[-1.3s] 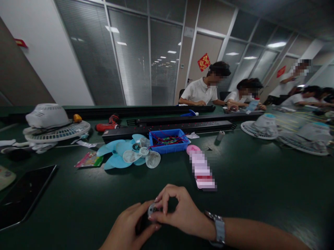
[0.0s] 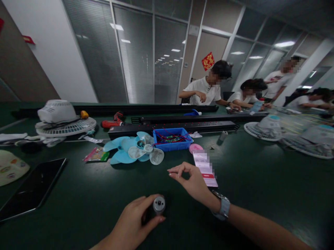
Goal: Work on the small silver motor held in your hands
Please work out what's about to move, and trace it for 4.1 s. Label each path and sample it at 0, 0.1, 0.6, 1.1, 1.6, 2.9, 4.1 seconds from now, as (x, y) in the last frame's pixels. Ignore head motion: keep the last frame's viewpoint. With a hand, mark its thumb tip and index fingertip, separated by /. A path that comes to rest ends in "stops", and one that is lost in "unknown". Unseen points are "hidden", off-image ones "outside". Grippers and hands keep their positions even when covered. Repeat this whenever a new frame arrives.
right hand: (171, 176)/(178, 179) (172, 177)/(178, 180) (170, 186)/(176, 185) (163, 198)/(175, 203) (157, 209)/(168, 213) (161, 207)/(168, 211) (157, 206)/(163, 203)

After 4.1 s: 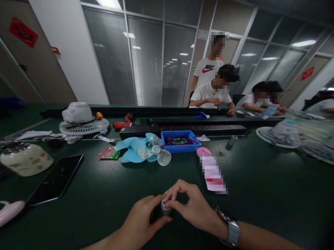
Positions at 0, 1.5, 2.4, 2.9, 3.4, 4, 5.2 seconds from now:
right hand: (166, 205)/(172, 203) (179, 176)/(186, 179) (164, 207)/(176, 208) (171, 209)/(173, 209) (165, 206)/(178, 206) (181, 180)/(183, 182) (168, 199)/(180, 206)

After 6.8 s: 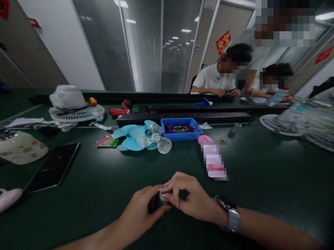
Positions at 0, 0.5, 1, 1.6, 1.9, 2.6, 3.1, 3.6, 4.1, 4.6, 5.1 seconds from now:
right hand: (166, 199)/(177, 207) (161, 198)/(176, 203) (180, 167)/(189, 171) (180, 169)/(187, 172) (181, 166)/(189, 172) (162, 200)/(175, 210) (165, 199)/(177, 210) (159, 199)/(172, 199) (167, 198)/(169, 192) (160, 198)/(171, 193) (178, 161)/(186, 162)

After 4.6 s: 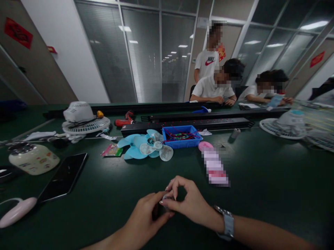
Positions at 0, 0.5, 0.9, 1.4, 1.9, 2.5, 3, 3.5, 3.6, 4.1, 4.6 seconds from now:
left hand: (170, 212)/(172, 199) (170, 214)/(171, 196) (173, 225)/(172, 194) (182, 179)/(182, 167) (158, 176)/(160, 176) (168, 201)/(172, 199) (169, 202)/(176, 201) (171, 200)/(174, 200) (171, 200)/(176, 200) (148, 182)/(151, 179) (142, 189)/(144, 178)
right hand: (163, 203)/(173, 198) (179, 167)/(186, 168) (178, 171)/(183, 172) (190, 163)/(188, 165) (181, 176)/(174, 177) (165, 218)/(162, 198) (165, 217)/(164, 200) (164, 219)/(164, 200) (164, 219)/(165, 200) (165, 217)/(162, 198) (165, 216)/(162, 198)

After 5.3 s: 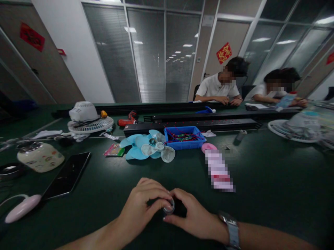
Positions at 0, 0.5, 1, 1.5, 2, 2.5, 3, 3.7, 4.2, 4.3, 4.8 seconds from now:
left hand: (171, 202)/(175, 202) (173, 206)/(175, 204) (170, 208)/(178, 203) (173, 204)/(171, 204) (172, 207)/(177, 208) (147, 179)/(139, 178) (139, 185)/(136, 169) (169, 198)/(169, 190) (173, 207)/(171, 198) (172, 205)/(171, 198) (173, 206)/(171, 188)

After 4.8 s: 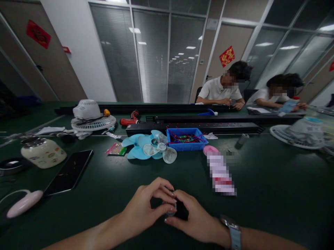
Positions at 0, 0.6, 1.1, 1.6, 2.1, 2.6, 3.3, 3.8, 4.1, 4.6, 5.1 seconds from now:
left hand: (175, 209)/(174, 190) (176, 207)/(169, 189) (175, 209)/(167, 189) (141, 189)/(136, 170) (140, 183)/(136, 164) (165, 206)/(162, 174) (173, 209)/(168, 194) (170, 207)/(152, 205) (173, 208)/(151, 206) (169, 208)/(158, 203) (163, 189)/(149, 185)

